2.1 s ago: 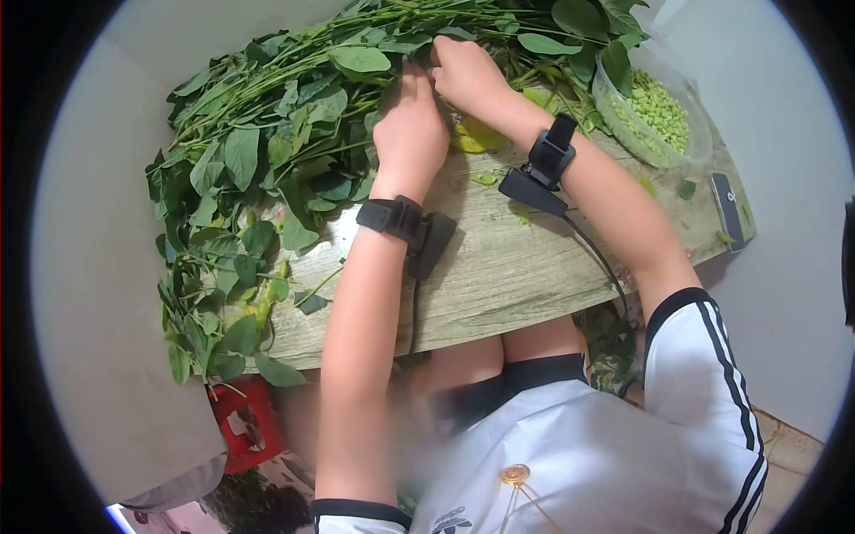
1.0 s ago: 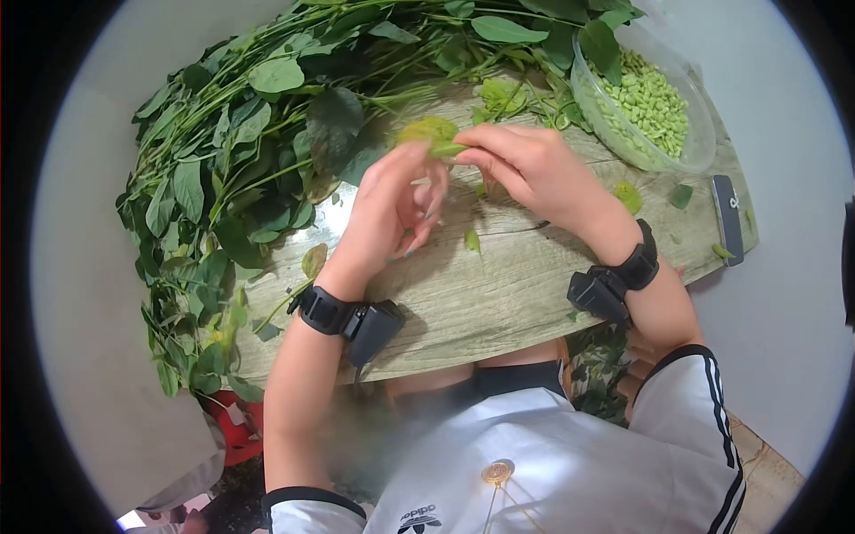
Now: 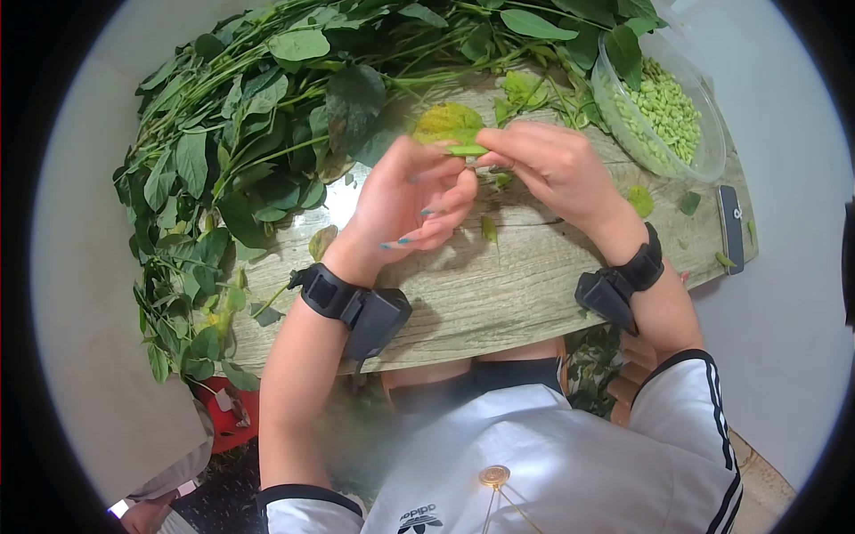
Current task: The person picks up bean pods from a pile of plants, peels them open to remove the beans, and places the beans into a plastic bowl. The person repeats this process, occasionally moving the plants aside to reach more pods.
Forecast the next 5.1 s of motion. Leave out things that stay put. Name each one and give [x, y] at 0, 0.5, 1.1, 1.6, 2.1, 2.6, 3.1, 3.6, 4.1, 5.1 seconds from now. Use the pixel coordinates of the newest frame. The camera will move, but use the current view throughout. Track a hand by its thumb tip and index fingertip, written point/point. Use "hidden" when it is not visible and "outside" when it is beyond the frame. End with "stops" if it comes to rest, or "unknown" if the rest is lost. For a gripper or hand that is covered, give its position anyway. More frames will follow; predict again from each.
green bean pod: [466, 150] [451, 146] [458, 156] [450, 152] [472, 147] [473, 166] hidden hidden hidden hidden
few shelled green beans: hidden hidden hidden hidden hidden hidden [440, 183] [548, 132] [646, 97] hidden
left hand: [433, 137]/[428, 184] [435, 137]/[479, 176] [435, 141]/[479, 183] [444, 159]/[464, 161] [472, 147]/[483, 173] [465, 170]/[477, 197] [440, 163]/[460, 181] [449, 153]/[458, 157] [455, 152]/[458, 109] [435, 135]/[454, 117]
right hand: [494, 160]/[483, 137] [484, 166]/[475, 153] [484, 172]/[484, 162] [472, 157]/[469, 180] [487, 141]/[488, 158] [482, 159]/[493, 169] [793, 178]/[788, 212] [491, 131]/[449, 162] [662, 70]/[605, 33] [721, 88]/[692, 55]

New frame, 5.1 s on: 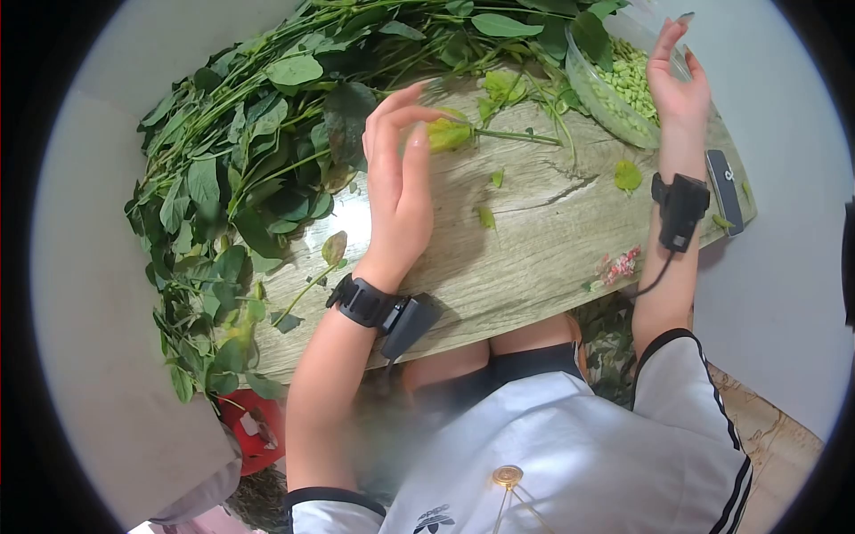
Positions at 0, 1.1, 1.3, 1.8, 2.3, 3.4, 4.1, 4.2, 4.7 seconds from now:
left hand: [423, 133]/[438, 116] [413, 127]/[428, 116] [417, 129]/[430, 118] [413, 126]/[429, 119] [427, 152]/[452, 148] [439, 146]/[446, 118] [441, 157]/[442, 110] [440, 158]/[438, 112] [441, 160]/[435, 119]
right hand: [688, 53]/[657, 28] [481, 72]/[492, 63] [480, 73]/[494, 61] [499, 73]/[507, 66] [651, 56]/[654, 52] [474, 26]/[484, 34] [474, 34]/[487, 36] [478, 32]/[487, 36] [486, 48]/[477, 42]

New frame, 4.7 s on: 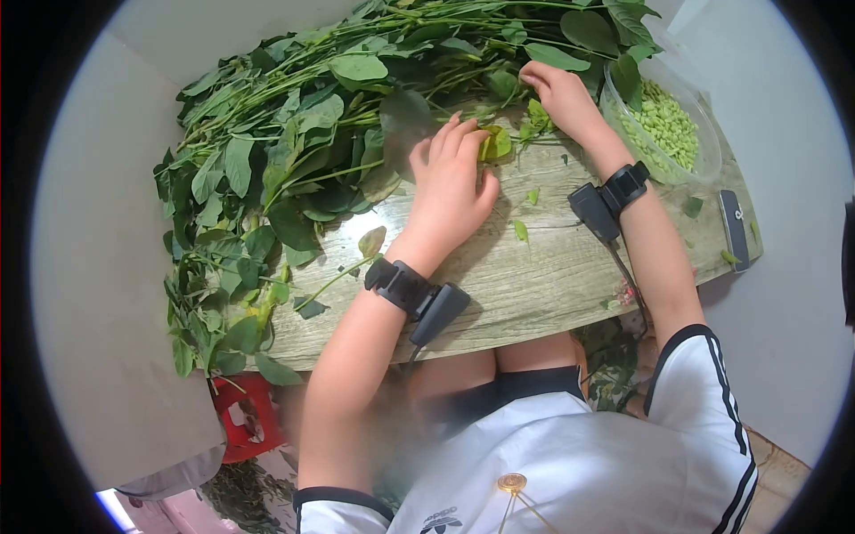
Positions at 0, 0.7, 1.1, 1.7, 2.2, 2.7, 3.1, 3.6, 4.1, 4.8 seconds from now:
green bean pod: hidden hidden [517, 116] [519, 151] [530, 148] [518, 162] [517, 162] [516, 166] [510, 171] [508, 176]
left hand: [485, 173]/[484, 134] [481, 173]/[480, 139] [486, 136]/[476, 131] [503, 145]/[505, 179] [513, 155]/[529, 193] [503, 151]/[517, 186] [495, 160]/[520, 185] [498, 167]/[526, 187] [498, 171]/[518, 187] [495, 173]/[514, 187]
right hand: [533, 76]/[524, 70] [534, 97]/[530, 88] [523, 124]/[516, 70] [532, 167]/[516, 141] [526, 158]/[507, 137] [526, 166]/[529, 147] [523, 174]/[533, 169] [523, 178]/[536, 172] [520, 185]/[535, 177] [519, 190]/[528, 179]

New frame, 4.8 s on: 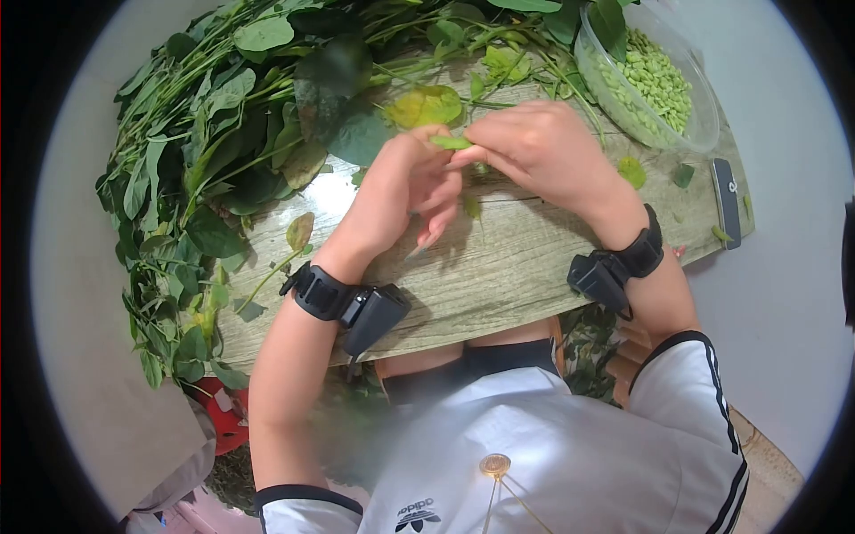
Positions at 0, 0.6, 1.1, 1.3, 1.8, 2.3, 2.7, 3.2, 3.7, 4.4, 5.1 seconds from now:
green bean pod: [450, 142] [444, 129] [471, 139] [460, 146] [472, 118] hidden hidden hidden hidden hidden hidden
bean plant with yellow leaf: [327, 91] [327, 91] [327, 91] [327, 91] [327, 91] [327, 91] [327, 91] [327, 91] [327, 91] [266, 129] [256, 104]
left hand: [431, 140]/[459, 156] [432, 132]/[450, 153] [468, 142]/[477, 162] [466, 145]/[466, 166] [422, 127]/[448, 150] [401, 130]/[419, 145] [470, 195]/[483, 175] [393, 120]/[412, 78] [386, 108]/[429, 118] [171, 225]/[162, 205] [146, 246]/[124, 217]
right hand: [466, 159]/[478, 144] [455, 114]/[465, 167] [469, 105]/[485, 165] [457, 118]/[472, 162] [476, 107]/[497, 150] [515, 70]/[480, 93] [467, 127]/[425, 139] [693, 15]/outside [633, 16]/outside [271, 96]/[280, 68] outside

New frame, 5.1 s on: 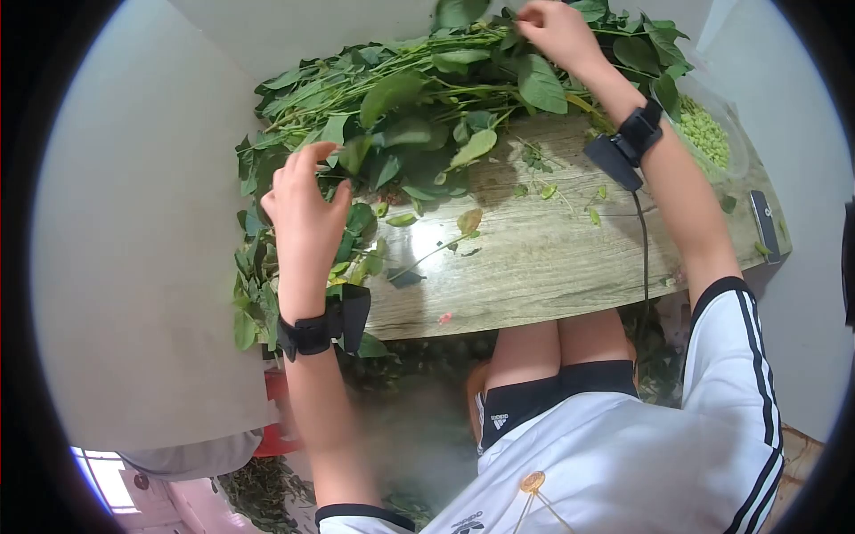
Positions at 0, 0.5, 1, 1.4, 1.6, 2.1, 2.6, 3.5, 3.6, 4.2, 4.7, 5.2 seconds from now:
bunch of long leafy bean stalks: [434, 60] [434, 60] [434, 60] [538, 34] [526, 4] outside outside [529, 63] [505, 60] stops
bean plant with yellow leaf: [448, 120] [488, 130] [528, 122] [528, 122] [528, 122] [528, 122] [528, 122] [528, 122] [528, 122] hidden hidden hidden
left hand: [342, 184]/[333, 152] [447, 153]/[457, 135] [531, 63]/[542, 39] [544, 41]/[531, 18] [521, 2]/outside outside outside [516, 99]/[522, 75] [515, 132]/[525, 112] [495, 133]/[514, 124] [511, 158]/[540, 138] [518, 154]/[531, 154]
right hand: [517, 22]/[520, 17] [503, 81]/[494, 72] [623, 109]/[613, 109] [685, 167]/[677, 164] [694, 175]/[686, 171] [686, 171]/[678, 167] [694, 103]/[682, 84] [736, 199]/[739, 197] [739, 205]/[742, 197] [563, 121]/[567, 109] [574, 182]/[572, 169] [588, 111]/[595, 121]

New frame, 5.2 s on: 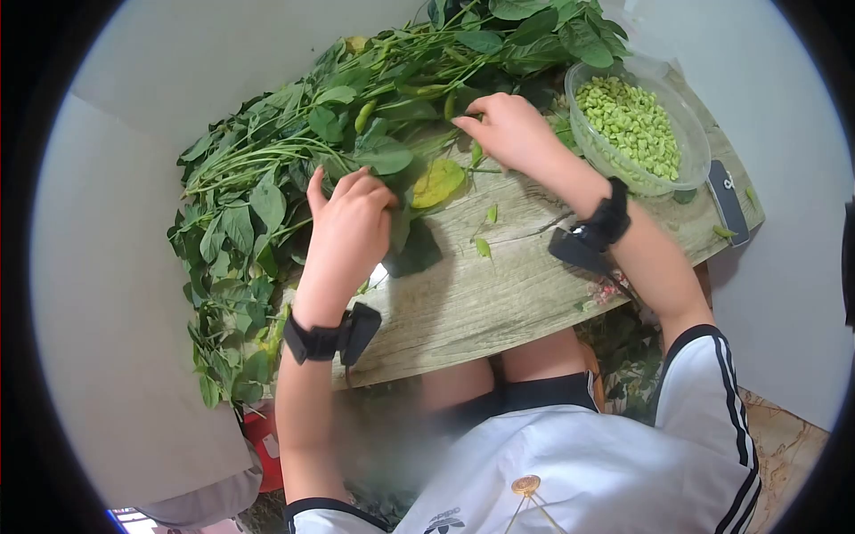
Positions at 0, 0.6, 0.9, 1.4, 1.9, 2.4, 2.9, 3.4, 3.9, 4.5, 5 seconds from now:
green bean pod: hidden hidden hidden hidden hidden hidden [469, 184] [475, 207] [474, 208] [465, 211] [461, 213]
left hand: [372, 206]/[390, 199] [412, 178]/[439, 159] [384, 209]/[408, 200] [365, 183]/[371, 186] [420, 128]/[453, 95] [455, 110]/[433, 91] [456, 196]/[482, 210] [460, 206]/[472, 245] [443, 195]/[452, 244] [435, 204]/[452, 239] [439, 206]/[460, 230]
right hand: [460, 124]/[476, 131] [487, 106]/[482, 109] [478, 100]/[478, 101] [440, 93]/[463, 108] [471, 115]/[471, 113] [508, 124]/[493, 91] [469, 202]/[452, 182] [480, 221]/[459, 189] [476, 218]/[481, 198] [475, 222]/[478, 210] [474, 229]/[481, 210]

